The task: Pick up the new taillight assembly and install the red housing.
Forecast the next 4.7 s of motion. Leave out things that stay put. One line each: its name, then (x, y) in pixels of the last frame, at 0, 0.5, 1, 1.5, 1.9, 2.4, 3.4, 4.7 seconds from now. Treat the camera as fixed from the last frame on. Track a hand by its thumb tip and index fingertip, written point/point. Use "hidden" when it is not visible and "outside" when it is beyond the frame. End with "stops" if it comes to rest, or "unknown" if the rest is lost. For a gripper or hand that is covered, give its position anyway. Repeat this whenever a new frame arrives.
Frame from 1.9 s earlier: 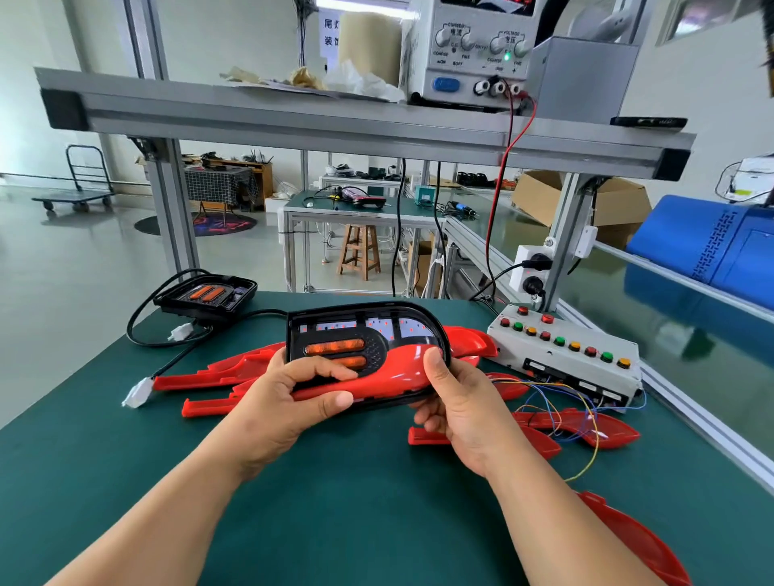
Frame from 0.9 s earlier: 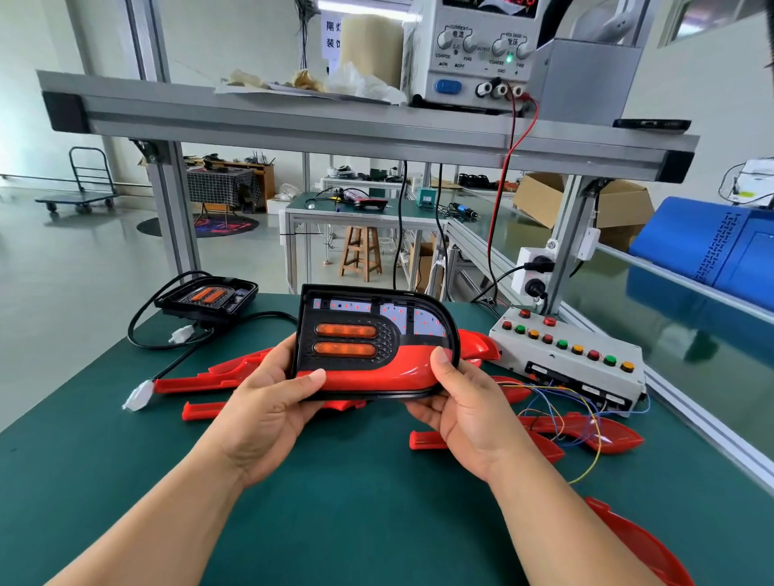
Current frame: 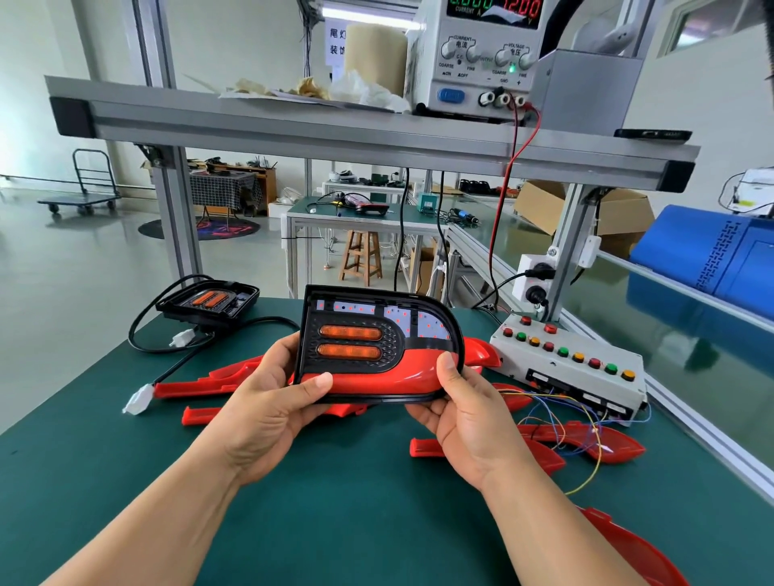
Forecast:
black taillight assembly with amber strips: (377, 346) (380, 353) (374, 354) (383, 359) (382, 393) (369, 415) (358, 419) (365, 404)
curved red housing piece: (392, 379) (394, 387) (389, 387) (399, 393) (397, 423) (388, 444) (378, 450) (383, 440)
curved red housing piece: (227, 382) (227, 382) (227, 382) (227, 382) (227, 382) (227, 367) (361, 370) (382, 361)
left hand: (331, 383)/(332, 339) (345, 398)/(341, 343) (342, 392)/(342, 345) (351, 398)/(348, 352) (201, 357)/(215, 339) (202, 381)/(213, 365) (317, 369)/(331, 349) (309, 348)/(328, 346)
right hand: (437, 359)/(414, 359) (424, 365)/(410, 362) (417, 367)/(404, 359) (448, 349)/(416, 359) (443, 345)/(412, 356) (427, 358)/(398, 372) (440, 352)/(409, 361) (420, 360)/(399, 362)

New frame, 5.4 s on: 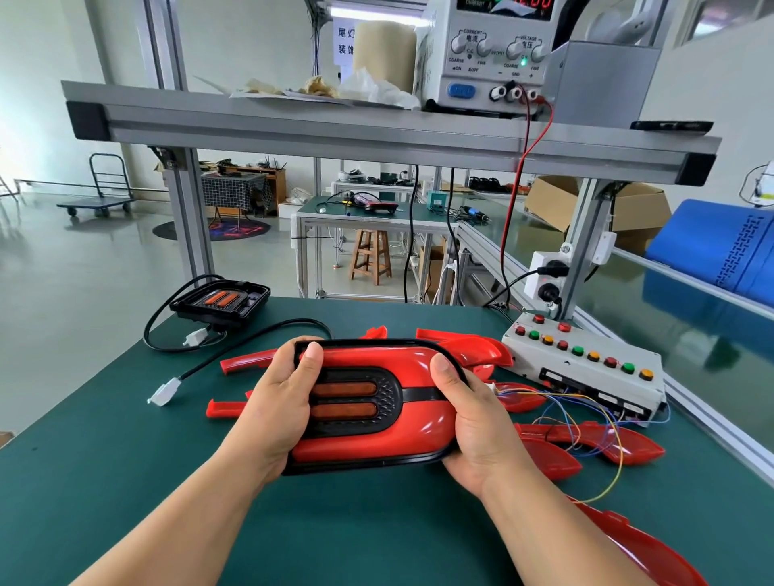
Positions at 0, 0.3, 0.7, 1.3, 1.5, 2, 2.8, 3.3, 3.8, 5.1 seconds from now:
black taillight assembly with amber strips: (374, 404) (374, 403) (370, 406) (368, 408) (368, 412) (368, 409) (360, 410) (359, 411) (363, 409) (373, 408)
curved red housing piece: (392, 440) (392, 439) (388, 442) (386, 446) (386, 449) (386, 445) (378, 448) (378, 448) (381, 446) (391, 446)
left hand: (321, 342)/(336, 350) (322, 340)/(337, 352) (335, 349)/(334, 348) (339, 354)/(330, 347) (344, 356)/(334, 351) (341, 352)/(334, 349) (331, 353)/(327, 351) (331, 353)/(325, 353) (335, 347)/(330, 349) (322, 341)/(345, 345)
right hand: (429, 361)/(409, 357) (428, 358)/(409, 356) (428, 358)/(404, 360) (422, 368)/(402, 362) (421, 368)/(401, 364) (422, 364)/(405, 363) (420, 373)/(395, 370) (415, 373)/(393, 371) (416, 371)/(398, 369) (419, 369)/(405, 367)

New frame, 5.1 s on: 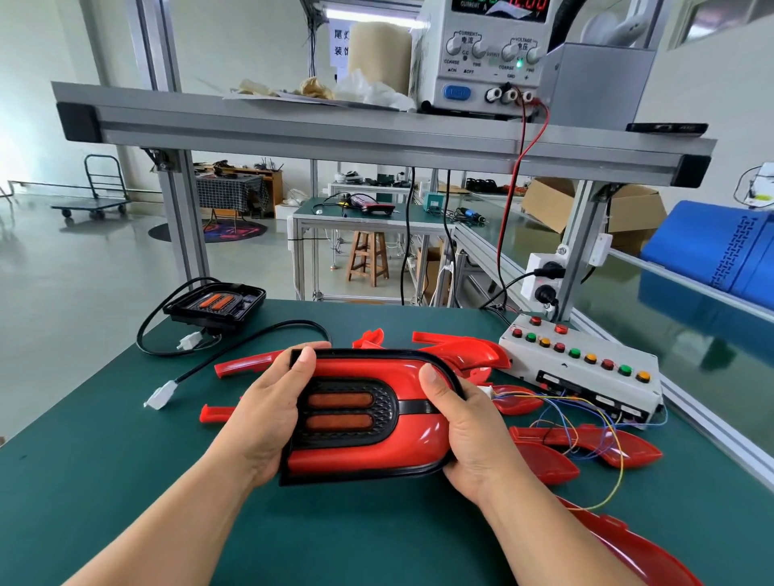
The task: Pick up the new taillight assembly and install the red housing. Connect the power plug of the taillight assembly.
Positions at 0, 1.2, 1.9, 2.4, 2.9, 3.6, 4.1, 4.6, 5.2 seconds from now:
black taillight assembly with amber strips: (369, 413) (386, 442) (379, 467) (377, 465) (377, 463) (380, 445) stops
curved red housing piece: (387, 452) (406, 480) (398, 505) (396, 500) (396, 498) (397, 479) stops
curved red housing piece: (386, 372) (400, 399) (393, 417) (391, 419) (391, 420) (395, 405) stops
white plug on black cable: (161, 395) (161, 395) (135, 369) (114, 289) (82, 167) (362, 355) (366, 356) (356, 344) (352, 349)
left hand: (317, 345)/(340, 348) (333, 374)/(344, 405) (149, 364)/(142, 358) unknown
right hand: (415, 373)/(401, 371) (419, 379)/(411, 411) (402, 396)/(394, 421) (400, 397)/(398, 419) (401, 395)/(410, 433) (413, 380)/(415, 413) (411, 381)/(415, 414) (410, 381)/(410, 405) (488, 368)/(485, 374)

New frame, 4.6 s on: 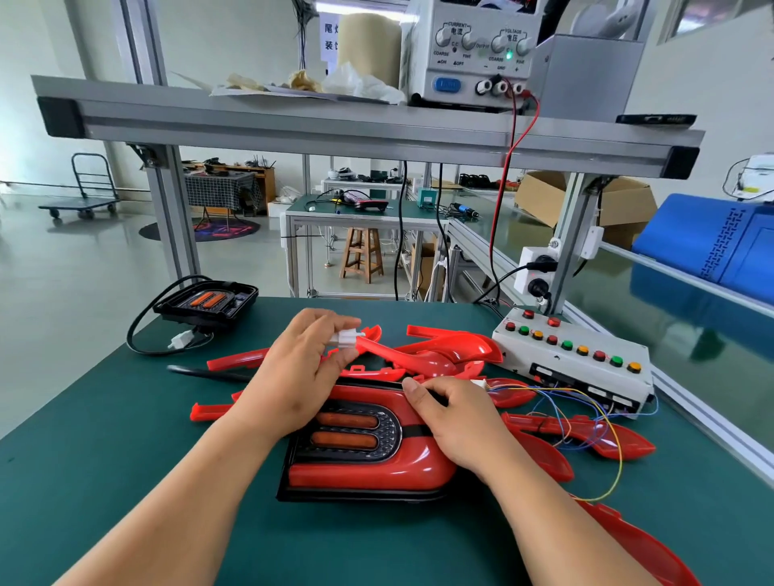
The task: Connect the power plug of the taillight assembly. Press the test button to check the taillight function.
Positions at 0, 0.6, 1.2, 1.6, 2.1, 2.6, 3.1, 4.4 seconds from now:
black taillight assembly with amber strips: (373, 439) (374, 441) (374, 441) (374, 441) (374, 441) (374, 441) (374, 441) (387, 413)
curved red housing piece: (389, 472) (390, 474) (390, 474) (390, 474) (390, 474) (390, 474) (390, 474) (402, 444)
curved red housing piece: (387, 400) (393, 402) (393, 402) (393, 402) (393, 402) (393, 402) (393, 402) (401, 381)
white plug on black cable: (348, 338) (344, 344) (393, 350) (413, 346) (427, 359) (426, 363) (427, 368) hidden
white connector with colored wires: (479, 384) (476, 386) (442, 354) (441, 352) (434, 364) (432, 366) (431, 371) hidden
left hand: (351, 343)/(357, 323) (349, 354)/(362, 340) (396, 351)/(409, 336) (406, 352)/(401, 352) (415, 359)/(430, 351) (419, 361)/(430, 352) (420, 364)/(430, 357) (352, 392)/(352, 342)
right hand: (404, 375)/(404, 400) (482, 362)/(478, 367) (456, 354)/(452, 364) (450, 354)/(450, 363) (442, 361)/(437, 367) (438, 364)/(436, 374) (440, 367)/(436, 377) (461, 367)/(467, 355)

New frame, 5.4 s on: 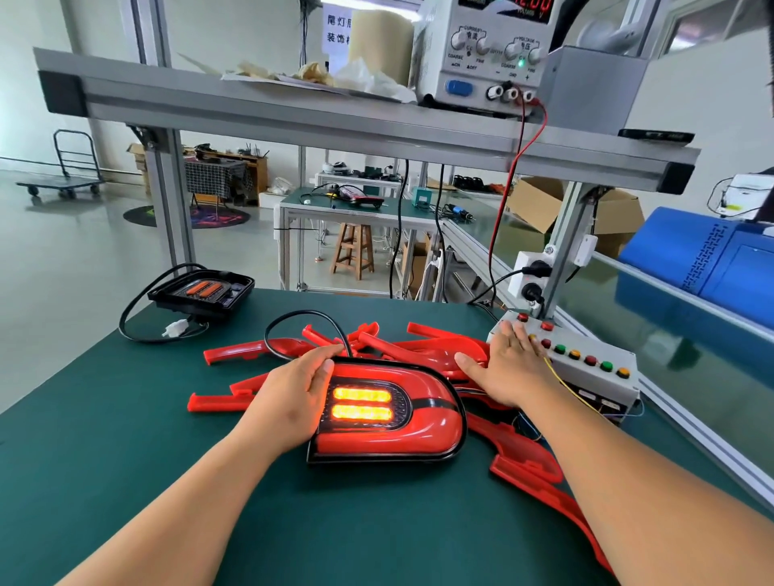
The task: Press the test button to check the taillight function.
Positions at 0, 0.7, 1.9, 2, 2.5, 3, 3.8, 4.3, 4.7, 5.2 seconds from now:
right hand: (458, 353)/(497, 325) (459, 355)/(496, 329) (499, 358)/(544, 341) (507, 362)/(554, 347) (518, 371)/(565, 362) (514, 368)/(559, 359) (493, 367)/(524, 342) stops

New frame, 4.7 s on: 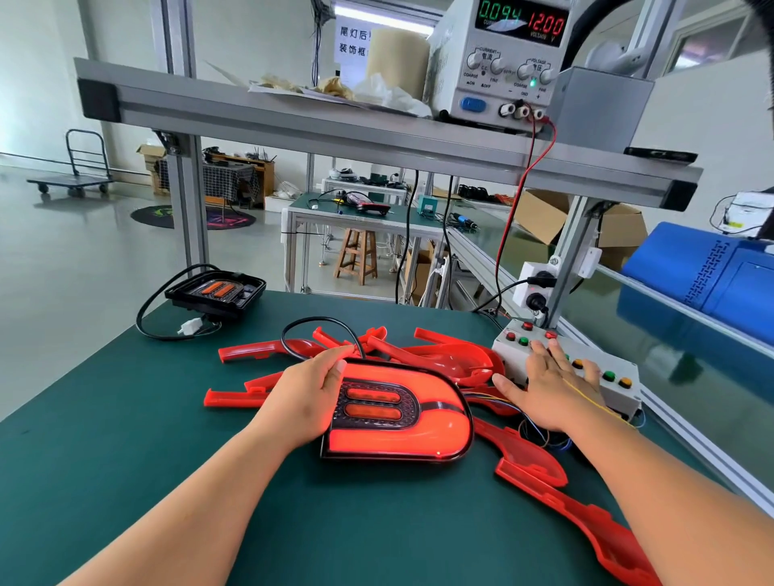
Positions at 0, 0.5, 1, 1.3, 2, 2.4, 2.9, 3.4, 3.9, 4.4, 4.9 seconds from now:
left hand: (340, 356)/(349, 338) (340, 355)/(349, 337) (341, 356)/(350, 339) (341, 356)/(350, 338) (341, 356)/(350, 337) (340, 356)/(349, 340) (339, 355)/(350, 339) (340, 355)/(351, 337) (336, 356)/(351, 340) (328, 358)/(349, 353) (383, 350)/(396, 340)
right hand: (495, 372)/(527, 351) (494, 371)/(528, 351) (479, 358)/(505, 334) (476, 355)/(499, 335) (476, 356)/(499, 337) (476, 358)/(494, 343) (476, 359)/(492, 344) (476, 359)/(494, 345) (463, 360)/(466, 364) (451, 388)/(457, 392) (450, 376)/(464, 388)

